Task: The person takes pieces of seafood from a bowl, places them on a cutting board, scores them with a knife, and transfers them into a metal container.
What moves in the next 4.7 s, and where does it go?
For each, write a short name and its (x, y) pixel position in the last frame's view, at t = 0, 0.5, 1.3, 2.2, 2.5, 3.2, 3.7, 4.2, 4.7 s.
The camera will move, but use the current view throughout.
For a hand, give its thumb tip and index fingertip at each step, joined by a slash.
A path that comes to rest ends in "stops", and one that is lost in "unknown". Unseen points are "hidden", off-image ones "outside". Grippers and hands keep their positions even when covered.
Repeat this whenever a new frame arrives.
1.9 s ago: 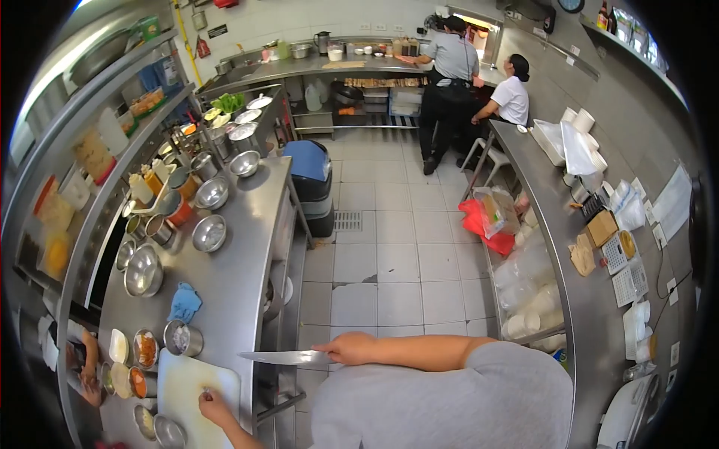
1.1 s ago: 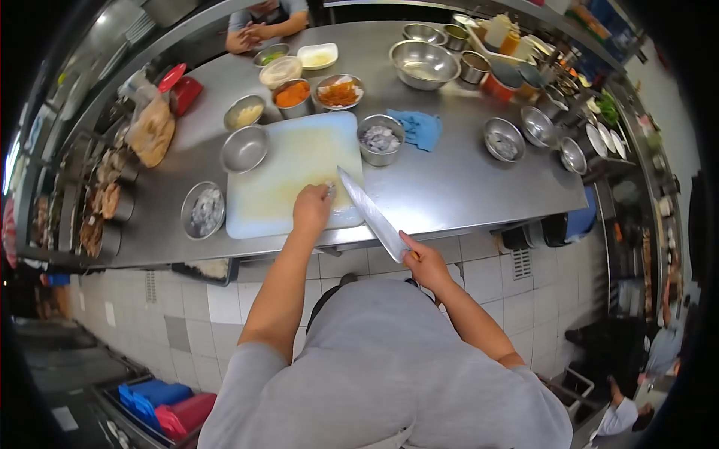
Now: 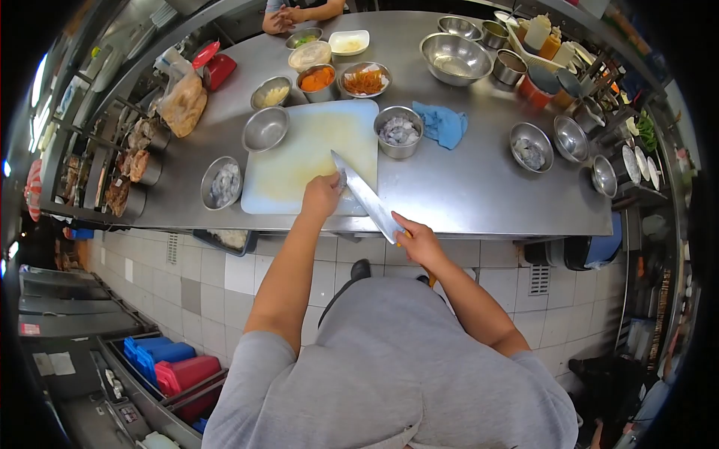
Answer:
large chef's knife with yellow handle: (376, 210) (381, 225) (391, 244) (394, 247) (396, 248) (392, 246) (384, 250) (381, 231) (387, 229)
left hand: (339, 186)/(337, 171) (338, 190)/(332, 172) (339, 189)/(329, 177) (323, 176)/(322, 173) (323, 185)/(323, 182) (322, 199)/(322, 195) (314, 187)/(317, 179) (337, 209)/(333, 186) (341, 199)/(335, 193)
right hand: (395, 232)/(393, 212) (401, 248)/(397, 226) (415, 269)/(410, 248) (422, 271)/(416, 250) (423, 271)/(417, 251) (420, 268)/(413, 247) (411, 281)/(410, 259) (409, 260)/(404, 238) (416, 255)/(411, 232)

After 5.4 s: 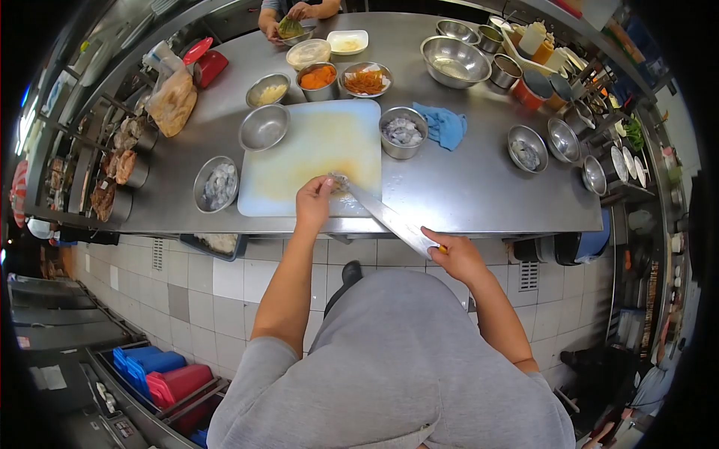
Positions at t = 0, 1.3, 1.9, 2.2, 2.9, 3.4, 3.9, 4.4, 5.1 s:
large chef's knife with yellow handle: (399, 226) (411, 238) (434, 239) (450, 250) (480, 284) (472, 270) (453, 245) (405, 231) (399, 211)
raw gray shrimp: (337, 184) (340, 186) (340, 186) (351, 182) (408, 129) hidden hidden hidden hidden
raw gray shrimp: hidden hidden hidden hidden hidden hidden hidden (249, 171) (351, 169)
left hand: (329, 177)/(333, 179) (263, 126)/(273, 114) (295, 151)/(293, 145) (354, 186)/(352, 162) (409, 118)/(412, 113) (402, 148)/(403, 133) (210, 171)/(210, 167) (256, 175)/(248, 163) (353, 172)/(348, 164)
right hand: (431, 248)/(423, 227) (426, 282)/(432, 258) (446, 284)/(455, 263) (456, 296)/(467, 275) (475, 326)/(489, 309) (475, 313)/(486, 295) (458, 283)/(468, 265) (419, 268)/(424, 248) (418, 238)/(417, 218)

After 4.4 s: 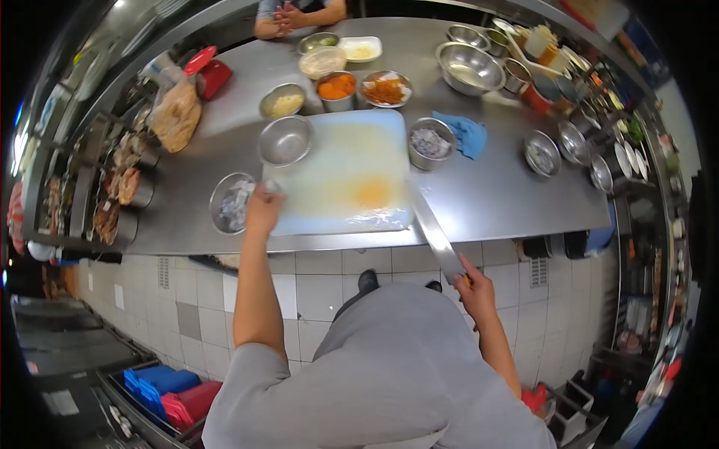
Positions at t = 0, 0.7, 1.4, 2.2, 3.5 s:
large chef's knife with yellow handle: (440, 244) (433, 224) (422, 218) (426, 234) (437, 251)
raw gray shrimp: (272, 187) (383, 183) (381, 186) (371, 197) (360, 201)
left hand: (280, 193)/(269, 179) (384, 186)/(378, 178) (379, 193)/(380, 176) (371, 199)/(370, 194) (352, 193)/(345, 186)
right hand: (456, 278)/(459, 259) (453, 249)/(450, 229) (439, 239)/(434, 219) (447, 259)/(439, 238) (461, 274)/(455, 254)

